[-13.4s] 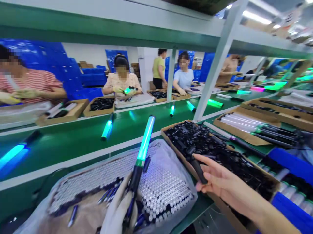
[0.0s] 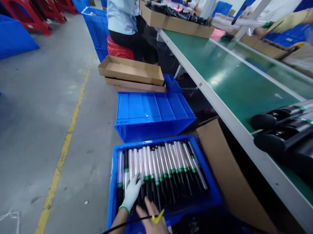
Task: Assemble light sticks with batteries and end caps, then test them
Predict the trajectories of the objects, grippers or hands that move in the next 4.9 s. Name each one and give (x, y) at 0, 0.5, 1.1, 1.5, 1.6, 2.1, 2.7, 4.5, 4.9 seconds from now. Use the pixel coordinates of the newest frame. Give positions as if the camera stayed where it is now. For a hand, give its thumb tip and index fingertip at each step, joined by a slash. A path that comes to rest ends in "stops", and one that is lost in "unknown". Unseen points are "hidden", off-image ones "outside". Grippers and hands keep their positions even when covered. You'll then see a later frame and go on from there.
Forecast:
bunch of unlit light sticks: (152, 176) (152, 176) (152, 176) (151, 177) (152, 177) (152, 176) (145, 181) hidden hidden
left hand: (140, 178)/(139, 172) (141, 174)/(130, 168) (141, 180)/(129, 170) (150, 175)/(147, 170) (152, 174)/(149, 170) (153, 176)/(152, 171) (145, 188)/(146, 174) unknown
right hand: (144, 216)/(141, 192) (166, 170)/(172, 166) (156, 178)/(165, 171) (157, 179)/(164, 172) (157, 177)/(165, 172) (158, 175)/(160, 173) (146, 184)/(145, 182) unknown

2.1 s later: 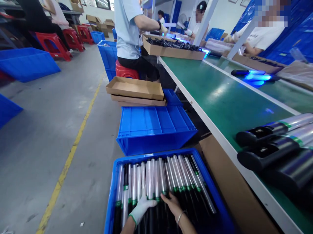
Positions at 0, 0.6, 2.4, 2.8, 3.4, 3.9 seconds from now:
bunch of unlit light sticks: (155, 194) (146, 200) hidden hidden outside outside
left hand: (155, 194)/(155, 189) (146, 209)/(148, 192) unknown
right hand: (160, 194)/(164, 191) (148, 204)/(147, 201) unknown

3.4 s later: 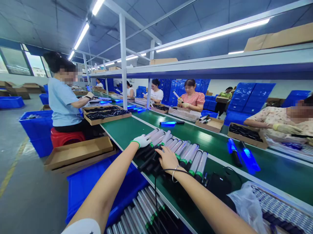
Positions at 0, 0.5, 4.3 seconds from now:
left hand: (153, 138)/(152, 134) (154, 141)/(153, 136) (172, 150)/(169, 142)
right hand: (161, 157)/(155, 149) (167, 159)/(164, 156) outside

